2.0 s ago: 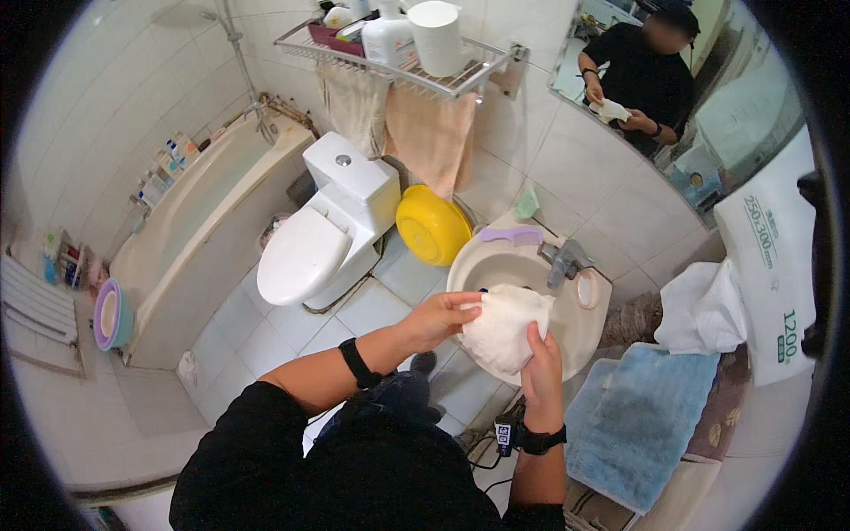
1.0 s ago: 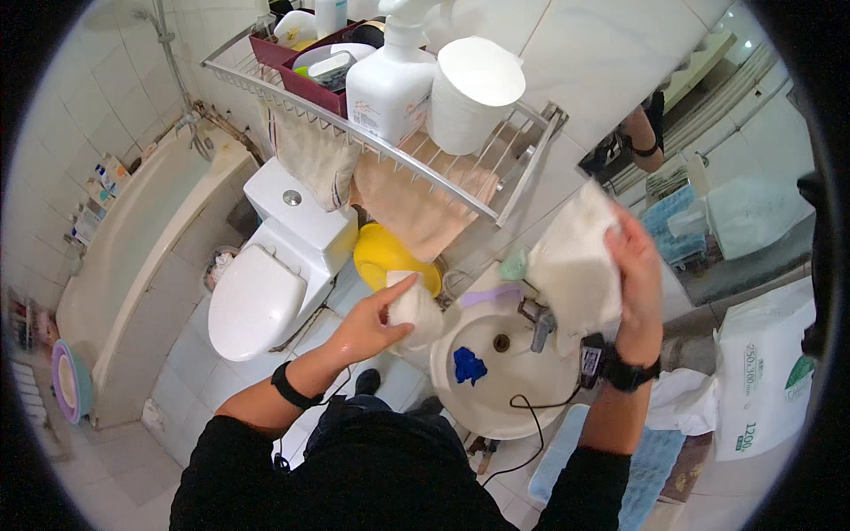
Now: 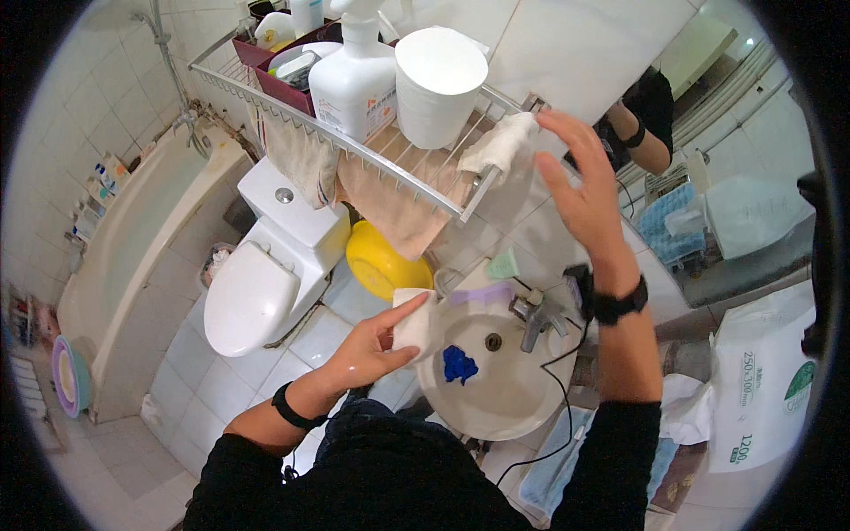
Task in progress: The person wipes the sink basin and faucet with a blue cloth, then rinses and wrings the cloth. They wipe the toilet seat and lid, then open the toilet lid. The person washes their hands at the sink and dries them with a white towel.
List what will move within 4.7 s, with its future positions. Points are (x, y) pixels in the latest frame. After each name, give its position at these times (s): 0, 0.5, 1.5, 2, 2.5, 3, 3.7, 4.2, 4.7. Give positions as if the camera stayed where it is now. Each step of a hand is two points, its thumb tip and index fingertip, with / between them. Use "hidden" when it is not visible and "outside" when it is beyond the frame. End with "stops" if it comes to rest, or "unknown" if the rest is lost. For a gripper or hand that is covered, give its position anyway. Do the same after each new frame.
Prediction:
white cloth: (416, 323) (481, 227) (468, 207) (453, 220) stops
small blue cloth: (460, 364) (460, 364) (460, 364) (443, 366) (480, 361) (480, 371) (488, 358) (486, 356) (486, 381)
left hand: (418, 352)/(426, 295) (460, 277)/(429, 170) (455, 210)/(475, 170) (462, 358)/(475, 337) (497, 344)/(496, 350) (487, 354)/(495, 361) (482, 341)/(481, 333) (485, 339)/(492, 351) (484, 358)/(488, 366)
right hand: (544, 158)/(539, 135) (532, 225)/(516, 201) (497, 357)/(496, 360) (454, 367)/(461, 364) (492, 353)/(487, 356) (498, 344)/(489, 358) (505, 360)/(497, 358) (477, 357)/(478, 358) (492, 350)/(488, 363)

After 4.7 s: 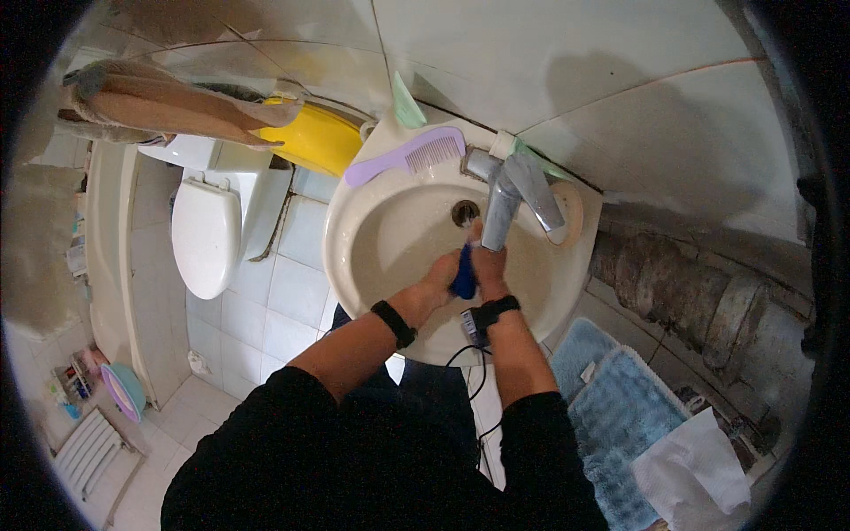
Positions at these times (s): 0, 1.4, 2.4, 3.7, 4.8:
small blue cloth: (464, 273) (440, 234) (413, 295) (428, 269) (417, 273)
white soap bar: (558, 228) (560, 211) (445, 289) (420, 285) hidden
left hand: (457, 240)/(465, 250) (466, 247)/(472, 205) (453, 310)/(467, 274) (454, 298)/(468, 271) (425, 256)/(447, 258)
right hand: (464, 228)/(467, 244) (547, 219)/(565, 201) (436, 275)/(453, 254) (570, 223)/(562, 221) (435, 259)/(448, 248)

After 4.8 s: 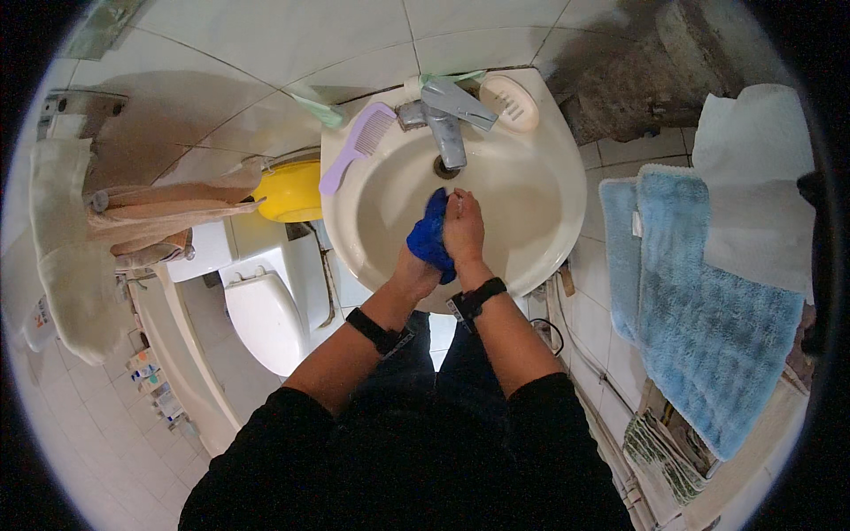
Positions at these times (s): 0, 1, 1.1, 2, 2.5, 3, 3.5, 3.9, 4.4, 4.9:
small blue cloth: (429, 236) (428, 219) (430, 218) (425, 206) (417, 234) (433, 227) (448, 220) (439, 249) (449, 241) (446, 253)
left hand: (422, 215)/(444, 207) (417, 204)/(436, 196) (418, 203)/(437, 196) (396, 196)/(423, 185) (411, 197)/(432, 203) (444, 213)/(454, 222) (413, 205)/(435, 205) (457, 214)/(476, 218) (439, 211)/(456, 221) (444, 223)/(456, 228)
right hand: (434, 213)/(441, 200) (501, 140)/(504, 138) (492, 157)/(495, 156) (451, 217)/(474, 192) (392, 227)/(407, 225) (426, 209)/(432, 221) (469, 200)/(449, 211) (410, 246)/(426, 243) (425, 211)/(440, 222) (431, 220)/(443, 232)

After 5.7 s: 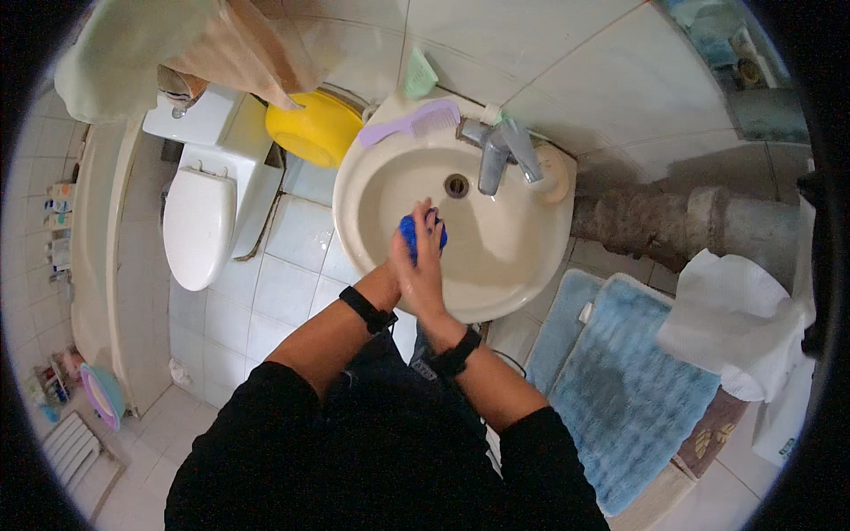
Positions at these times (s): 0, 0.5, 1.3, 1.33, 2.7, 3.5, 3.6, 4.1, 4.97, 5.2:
small blue cloth: (420, 235) (443, 214) (393, 244) (400, 251) (485, 277) (497, 287) (494, 285) (442, 286) (382, 208) (396, 181)
left hand: (426, 221)/(441, 216) (429, 213)/(455, 216) (390, 210)/(386, 196) (392, 214)/(388, 199) (384, 267)/(380, 229) (368, 248)/(371, 229) (366, 246)/(373, 229) (353, 236)/(368, 219) (347, 232)/(364, 201) (350, 228)/(366, 199)
right hand: (443, 213)/(448, 195) (439, 212)/(442, 206) (385, 262)/(380, 246) (402, 270)/(394, 254) (496, 299)/(491, 286) (514, 310)/(501, 295) (494, 314)/(479, 300) (434, 308)/(425, 289) (382, 197)/(386, 185) (398, 180)/(406, 167)

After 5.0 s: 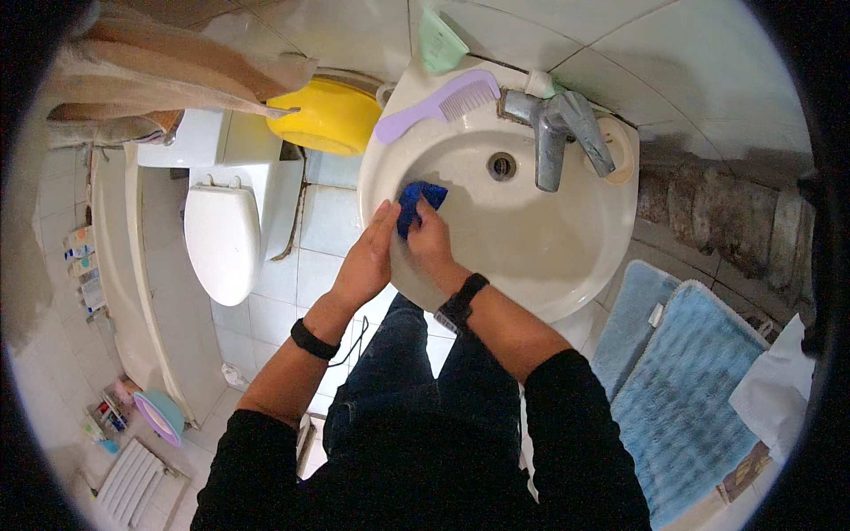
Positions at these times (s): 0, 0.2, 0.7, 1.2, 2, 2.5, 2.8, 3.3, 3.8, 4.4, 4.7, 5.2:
small blue cloth: (418, 204) (430, 169) (451, 203) (489, 230) (526, 153) (458, 152) (493, 149) (430, 164) (489, 157) (497, 247) (538, 173) (545, 166)
left hand: (382, 245)/(395, 207) (384, 240)/(397, 205) (383, 243)/(398, 206) (387, 245)/(402, 209) (397, 248)/(405, 208) stops
right hand: (416, 192)/(418, 176) (431, 168)/(438, 150) (451, 220)/(439, 195) (499, 257)/(472, 237) (505, 154)/(505, 147) (470, 147)/(474, 142) (478, 159)/(481, 153) (429, 171)/(438, 159) (491, 179)/(482, 163) (496, 261)/(498, 244) (559, 196)/(559, 187) (565, 209)/(562, 197)

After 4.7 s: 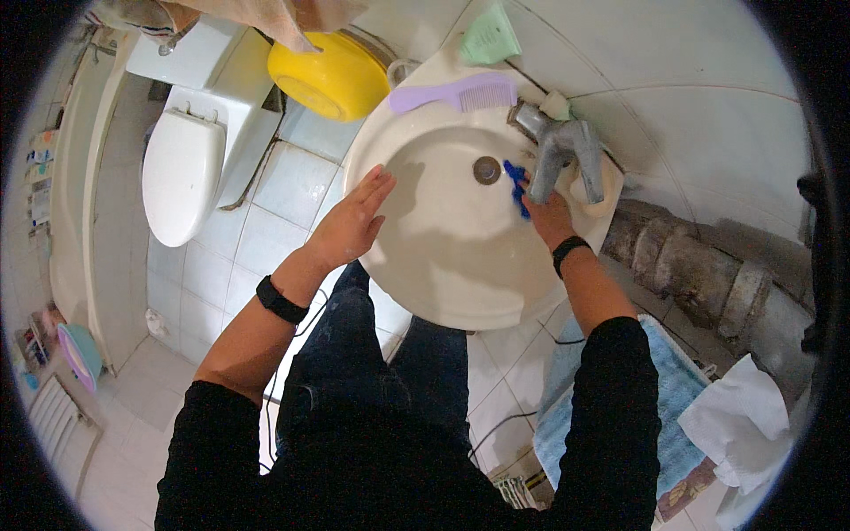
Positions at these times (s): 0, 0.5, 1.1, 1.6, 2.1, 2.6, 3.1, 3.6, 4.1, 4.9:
small blue cloth: (517, 187) (525, 183) (434, 253) (407, 245) (434, 218) (416, 193) (393, 219) (467, 204) (534, 193) (503, 167)
right hand: (531, 213)/(532, 206) (533, 227)/(533, 215) (433, 276)/(431, 254) (415, 279)/(410, 266) (430, 249)/(426, 225) (420, 229)/(419, 197) (386, 248)/(389, 222) (535, 204)/(535, 187) (538, 214)/(537, 198) (503, 175)/(514, 173)

